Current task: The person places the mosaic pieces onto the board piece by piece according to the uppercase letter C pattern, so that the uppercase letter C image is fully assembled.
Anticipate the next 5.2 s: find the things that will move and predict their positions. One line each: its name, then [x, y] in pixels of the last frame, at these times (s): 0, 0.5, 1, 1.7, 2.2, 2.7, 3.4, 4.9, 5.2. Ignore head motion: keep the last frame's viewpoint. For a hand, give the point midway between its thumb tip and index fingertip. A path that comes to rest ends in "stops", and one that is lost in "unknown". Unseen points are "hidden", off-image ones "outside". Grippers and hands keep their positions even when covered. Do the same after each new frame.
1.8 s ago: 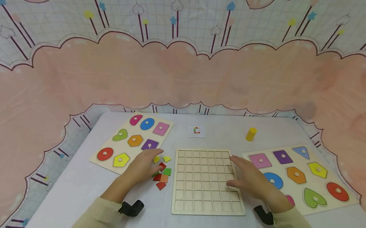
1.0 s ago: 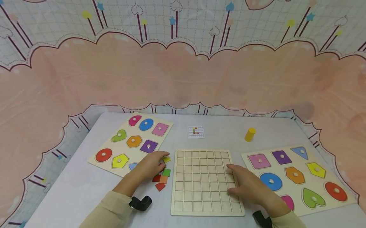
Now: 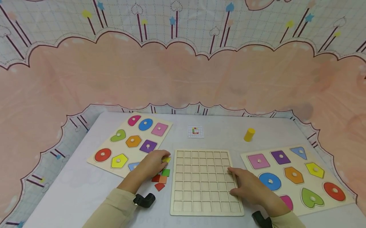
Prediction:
yellow quarter-circle mosaic piece: [166, 160] [167, 160] [171, 158] [188, 160] [193, 161] stops
left hand: [166, 160] [167, 160] [170, 158] [186, 159] [192, 160] [192, 160] [194, 160] [160, 167] [159, 167]

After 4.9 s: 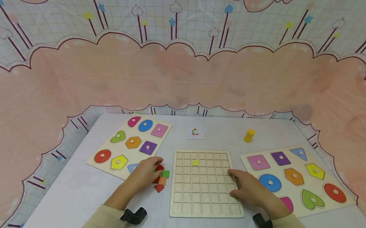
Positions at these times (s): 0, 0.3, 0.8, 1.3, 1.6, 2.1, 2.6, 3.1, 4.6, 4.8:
red square mosaic piece: [160, 168] [160, 168] [161, 166] [162, 166] [164, 164] [165, 165] [165, 164] [166, 164] [198, 163] [199, 163]
left hand: [160, 167] [159, 168] [160, 167] [160, 167] [161, 165] [162, 165] [163, 165] [163, 163] [195, 161] [196, 161]

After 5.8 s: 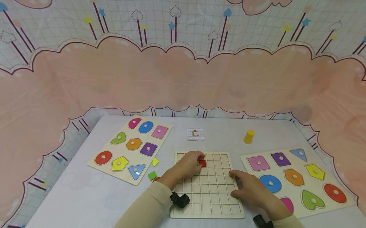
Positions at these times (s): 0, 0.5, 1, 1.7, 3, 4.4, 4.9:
yellow quarter-circle mosaic piece: [155, 162] [155, 162] [155, 162] [155, 162] [155, 163] [162, 162] [163, 162]
left hand: [199, 161] [199, 161] [200, 161] [194, 160] [154, 164] [162, 161] [161, 161]

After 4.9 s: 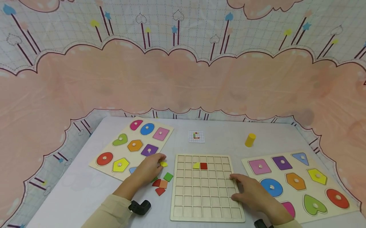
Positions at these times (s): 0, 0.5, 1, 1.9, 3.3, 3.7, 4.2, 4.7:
yellow quarter-circle mosaic piece: [164, 164] [165, 163] [175, 159] [198, 161] [211, 165] stops
left hand: [161, 163] [163, 162] [173, 158] [194, 159] [208, 163] [209, 164] [208, 164] [205, 163]

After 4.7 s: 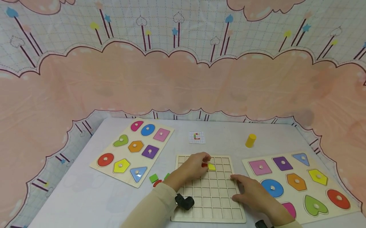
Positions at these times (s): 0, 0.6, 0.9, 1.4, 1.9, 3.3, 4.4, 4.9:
left hand: [205, 164] [199, 165] [198, 165] [185, 160] [169, 163] [167, 173] [166, 172] [170, 171]

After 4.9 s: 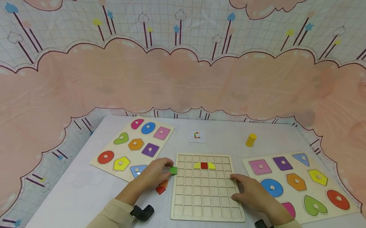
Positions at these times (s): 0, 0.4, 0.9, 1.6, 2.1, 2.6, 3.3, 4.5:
green square mosaic piece: [173, 170] [181, 172] [191, 172] [195, 173] stops
left hand: [170, 170] [178, 170] [187, 171] [191, 172] [192, 172] [193, 171] [193, 171] [188, 170]

